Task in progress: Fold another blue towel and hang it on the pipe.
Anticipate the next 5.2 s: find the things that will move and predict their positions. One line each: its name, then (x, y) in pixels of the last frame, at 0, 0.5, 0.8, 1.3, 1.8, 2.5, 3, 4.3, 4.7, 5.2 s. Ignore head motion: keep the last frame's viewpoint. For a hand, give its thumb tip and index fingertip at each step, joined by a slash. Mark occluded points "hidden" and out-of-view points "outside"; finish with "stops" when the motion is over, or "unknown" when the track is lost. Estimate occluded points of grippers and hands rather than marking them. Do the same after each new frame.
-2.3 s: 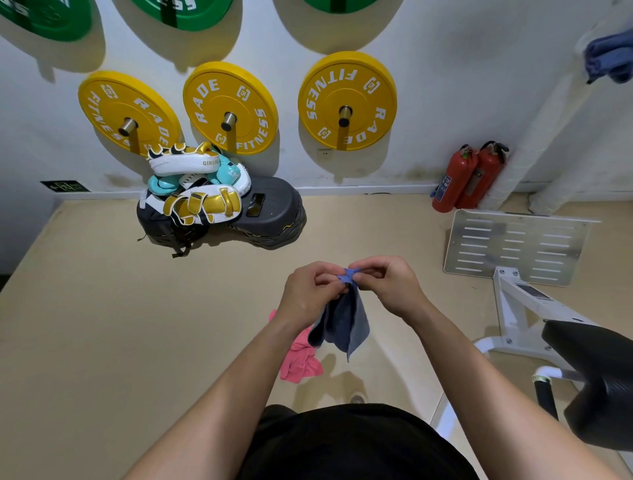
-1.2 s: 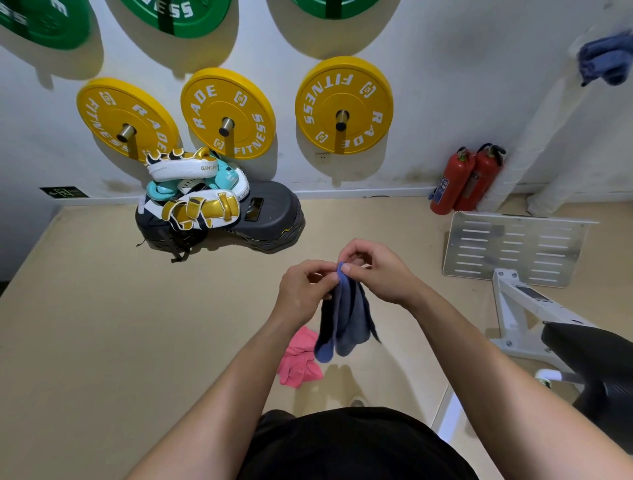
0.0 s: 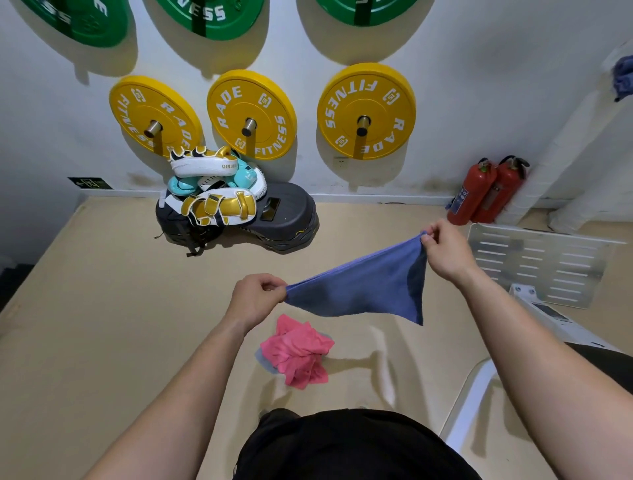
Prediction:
blue towel: (371, 284) (347, 269) (349, 280) (352, 303) (351, 312) (352, 317) (351, 320) (325, 311) (344, 298) (354, 246)
left hand: (282, 295)/(288, 293) (275, 237)/(276, 240) (320, 262)/(318, 264) (346, 285)/(345, 283) (338, 290)/(348, 281) (320, 281)/(310, 283) (318, 306)/(318, 309) (338, 278)/(330, 273) (333, 277)/(325, 253) (301, 278)/(293, 285)
right hand: (427, 235)/(424, 236) (428, 235)/(426, 235) (386, 255)/(385, 257) (358, 284)/(356, 282) (342, 293)/(352, 284) (361, 288)/(355, 284) (362, 298)/(355, 295) (335, 287)/(333, 271) (321, 247)/(319, 249) (397, 168)/(396, 172)

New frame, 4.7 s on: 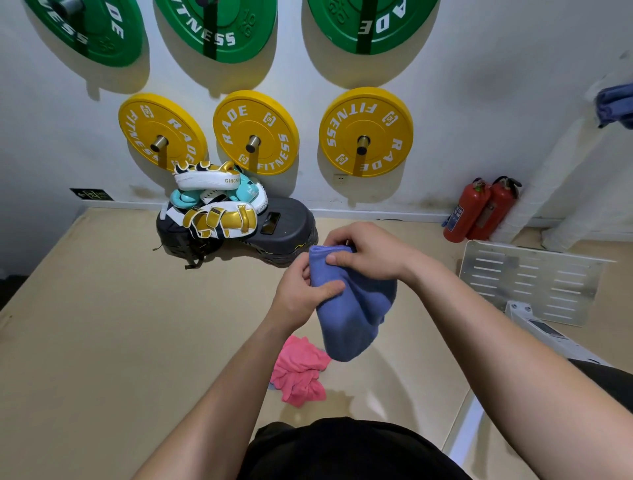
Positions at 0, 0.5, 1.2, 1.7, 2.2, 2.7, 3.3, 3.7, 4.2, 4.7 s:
blue towel: (350, 305) (358, 256) (338, 276) (342, 295) (347, 292) (350, 297) (362, 284) (406, 252) (472, 190) (541, 125)
left hand: (339, 284)/(331, 262) (306, 286)/(298, 294) (269, 253)/(264, 272) (332, 265)/(332, 276) (351, 273)/(346, 268) (344, 274)/(348, 278) (332, 254)/(331, 260) (378, 222)/(373, 234) (454, 158)/(450, 165) (525, 108)/(526, 111)
right hand: (329, 255)/(326, 257) (400, 183)/(398, 187) (405, 235)/(402, 243) (350, 273)/(349, 270) (355, 292)/(345, 266) (362, 319)/(363, 301) (386, 263)/(392, 270) (439, 230)/(438, 246) (500, 177)/(500, 178) (568, 119)/(569, 115)

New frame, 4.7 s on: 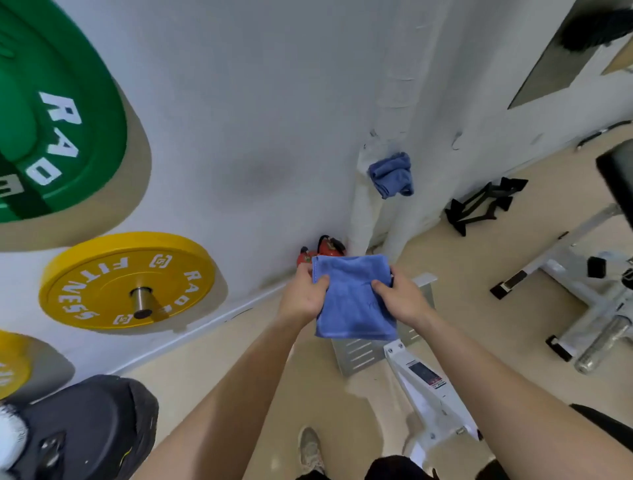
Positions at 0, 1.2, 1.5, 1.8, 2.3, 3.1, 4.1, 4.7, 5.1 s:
blue towel: (352, 296) (481, 136) (464, 136) (459, 149) (463, 141) (468, 141) (471, 145) (480, 131) (492, 119)
left hand: (324, 275)/(326, 275) (454, 136)/(451, 136) (440, 136)/(440, 139) (437, 155)/(435, 159) (440, 148)/(434, 141) (454, 153)/(448, 152) (460, 144)/(460, 142) (456, 142)/(449, 140) (442, 144)/(437, 146)
right hand: (377, 281)/(375, 271) (486, 137)/(482, 139) (469, 138)/(467, 136) (460, 151)/(460, 150) (461, 140)/(461, 145) (460, 156)/(462, 145) (463, 150)/(456, 148) (481, 139)/(477, 136) (483, 142)/(482, 140)

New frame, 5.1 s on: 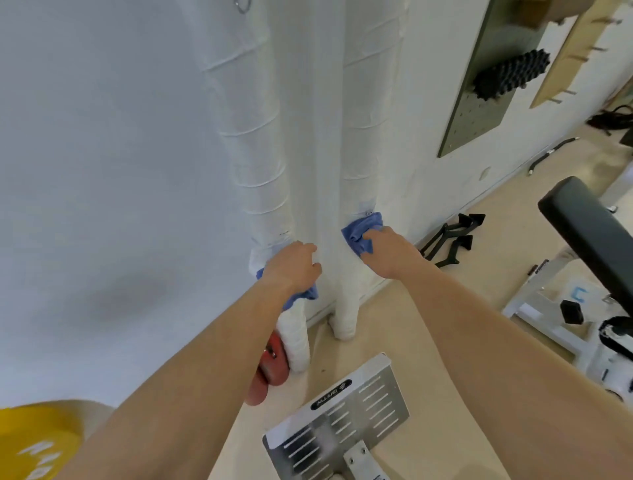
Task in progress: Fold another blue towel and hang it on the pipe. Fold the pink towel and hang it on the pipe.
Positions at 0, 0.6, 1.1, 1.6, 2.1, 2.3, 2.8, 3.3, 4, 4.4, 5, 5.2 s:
blue towel: (361, 233) (297, 373) hidden hidden hidden hidden hidden hidden hidden hidden hidden hidden
left hand: (312, 262)/(313, 259) outside/(98, 427) outside unknown
right hand: (366, 252)/(370, 243) (164, 461)/(177, 399) outside unknown

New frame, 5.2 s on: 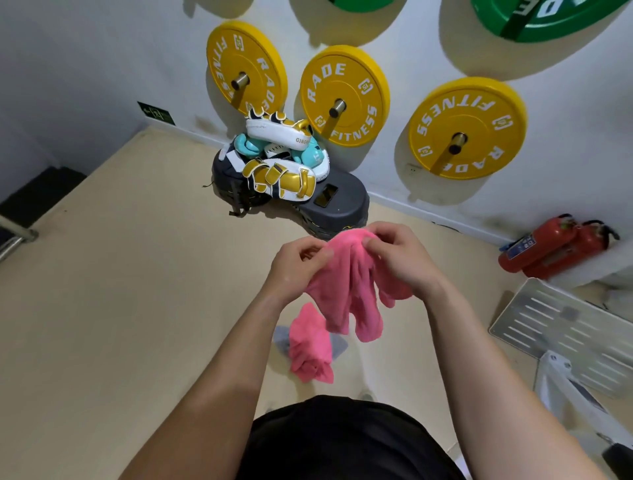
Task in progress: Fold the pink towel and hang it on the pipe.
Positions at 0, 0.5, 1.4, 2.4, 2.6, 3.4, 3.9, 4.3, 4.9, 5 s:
pink towel: (353, 280) (361, 262) (338, 302) (356, 280) (346, 282) (346, 285) (341, 275) (342, 288) (336, 289) (328, 287)
left hand: (332, 253)/(333, 251) (358, 271)/(348, 257) (347, 258)/(351, 256) (300, 291)/(310, 290) (282, 286)/(289, 285) (294, 272)/(303, 273) (278, 261)/(287, 259) (324, 253)/(328, 241) (307, 264)/(310, 265) (299, 264)/(302, 264)
right hand: (368, 242)/(357, 244) (354, 223)/(345, 218) (359, 263)/(356, 256) (376, 221)/(372, 235) (393, 224)/(388, 233) (330, 250)/(330, 259) (362, 235)/(359, 242) (346, 259)/(334, 242) (368, 272)/(362, 272) (377, 275)/(369, 274)

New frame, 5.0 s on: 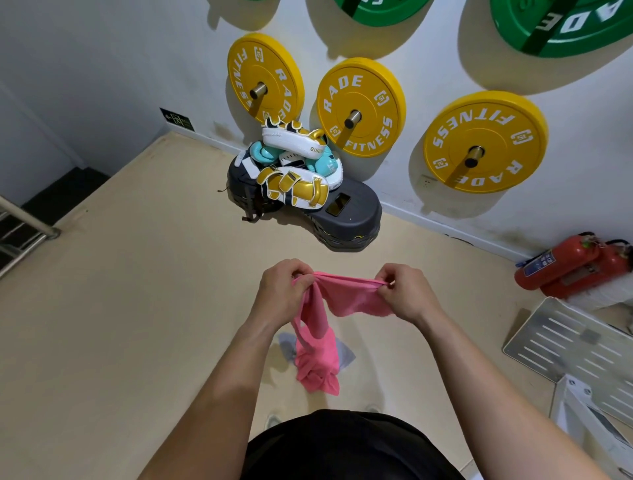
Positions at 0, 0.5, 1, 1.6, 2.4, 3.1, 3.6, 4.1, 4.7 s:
pink towel: (336, 299) (336, 304) (347, 321) (336, 322) (339, 313) (338, 297) (340, 306) (340, 303) (335, 280)
left hand: (308, 277)/(312, 277) (294, 277)/(295, 277) (327, 298)/(340, 289) (341, 293)/(335, 293) (336, 290)/(337, 278) (281, 305)/(290, 302) (268, 306)/(277, 300) (277, 307)/(280, 305) (285, 240)/(284, 244)
right hand: (386, 291)/(378, 291) (369, 281)/(389, 297) (345, 298)/(344, 292) (344, 292)/(337, 291) (349, 284)/(341, 286) (387, 255)/(377, 259) (412, 273)/(400, 268) (415, 275)/(404, 272) (412, 260)/(404, 261)

